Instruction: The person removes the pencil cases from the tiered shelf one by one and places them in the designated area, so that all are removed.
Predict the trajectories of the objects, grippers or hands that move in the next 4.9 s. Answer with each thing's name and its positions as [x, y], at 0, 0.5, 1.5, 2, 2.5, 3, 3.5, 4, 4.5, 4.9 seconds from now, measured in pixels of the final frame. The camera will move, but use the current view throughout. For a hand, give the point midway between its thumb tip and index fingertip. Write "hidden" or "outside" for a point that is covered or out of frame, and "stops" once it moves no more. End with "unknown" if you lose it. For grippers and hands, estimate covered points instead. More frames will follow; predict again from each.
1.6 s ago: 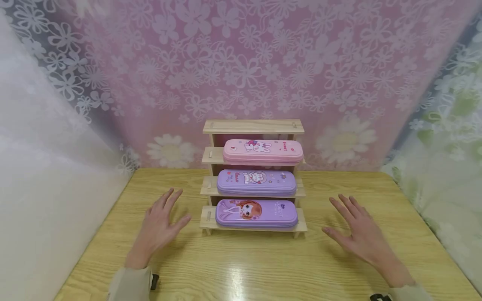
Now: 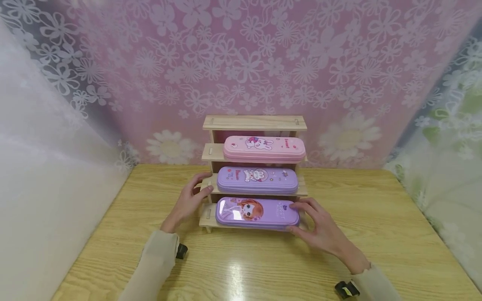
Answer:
purple pencil case with girl picture: [258, 212] [257, 214] [261, 217] [268, 219] [276, 219] [287, 219] [298, 218] [312, 217] [326, 219] [336, 220]
right hand: [293, 218] [291, 220] [290, 221] [297, 222] [305, 221] [317, 222] [328, 221] [343, 221] [357, 222] [370, 223]

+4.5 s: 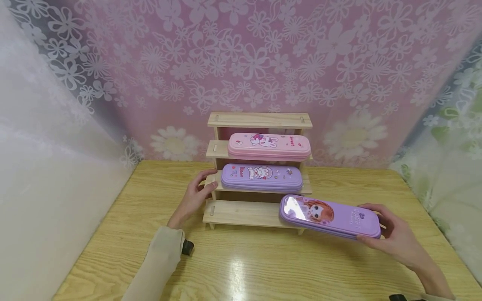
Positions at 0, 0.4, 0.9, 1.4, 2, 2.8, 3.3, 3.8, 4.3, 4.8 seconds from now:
purple pencil case with girl picture: [330, 217] [340, 219] [360, 220] [366, 209] [355, 194] [339, 193] [335, 197] [332, 198] stops
right hand: [362, 221] [375, 223] [395, 225] [398, 216] [381, 202] [356, 205] [350, 215] [346, 218] [348, 212] [347, 202]

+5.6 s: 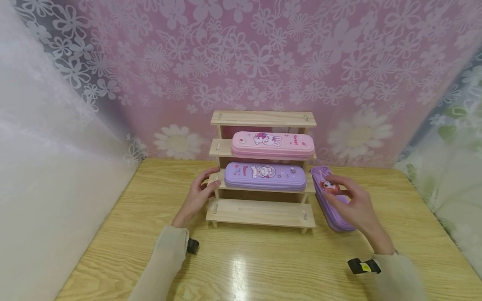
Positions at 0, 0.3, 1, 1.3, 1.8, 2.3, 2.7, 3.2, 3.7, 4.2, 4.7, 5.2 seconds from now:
lavender pencil case with bunny picture: [265, 176] [265, 176] [265, 176] [265, 179] [265, 180] [266, 180] [270, 183] [278, 186] [291, 189] [309, 192] [321, 193] [337, 194]
right hand: [329, 188] [319, 183] [303, 180] [301, 187] [296, 183] [294, 184] [298, 190] [308, 193] [320, 198] [339, 203] [351, 205] [367, 207]

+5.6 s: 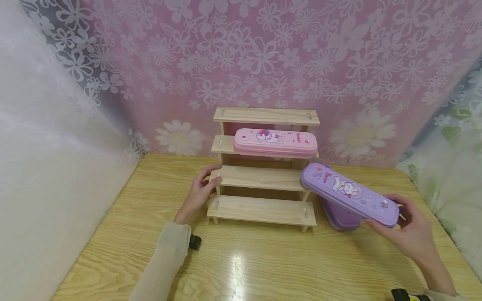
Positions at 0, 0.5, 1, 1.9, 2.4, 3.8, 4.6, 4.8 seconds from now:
lavender pencil case with bunny picture: [349, 195] [368, 194] [386, 194] [389, 194] [376, 193] [369, 194] stops
right hand: [380, 209] [398, 211] [410, 208] [408, 207] [396, 211] [382, 194] [350, 171] [341, 164]

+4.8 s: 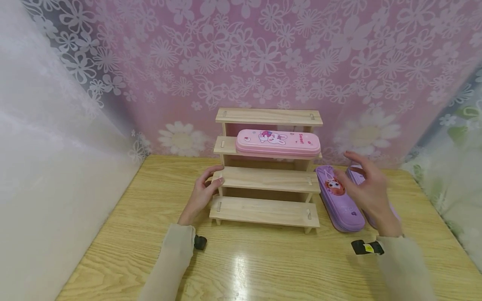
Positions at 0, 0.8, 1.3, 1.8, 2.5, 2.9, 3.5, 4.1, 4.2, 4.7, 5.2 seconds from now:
pink pencil case with bunny picture: [278, 143] [278, 143] [279, 143] [279, 148] [280, 154] [289, 159] [319, 163] [349, 168] [353, 168] [375, 174] [401, 184]
right hand: [344, 165] [317, 148] [310, 146] [312, 157] [308, 164] [317, 172] [345, 182] [373, 189] [376, 190] [395, 197] [418, 205]

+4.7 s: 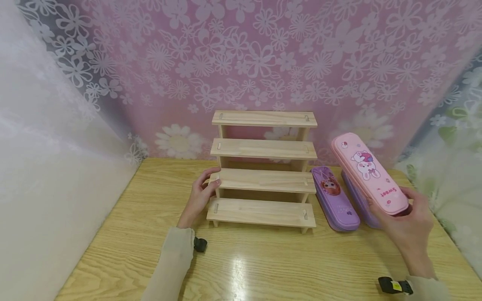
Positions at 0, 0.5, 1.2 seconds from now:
pink pencil case with bunny picture: [369, 174] [394, 183] [409, 192]
right hand: [389, 196] [411, 204] [427, 208]

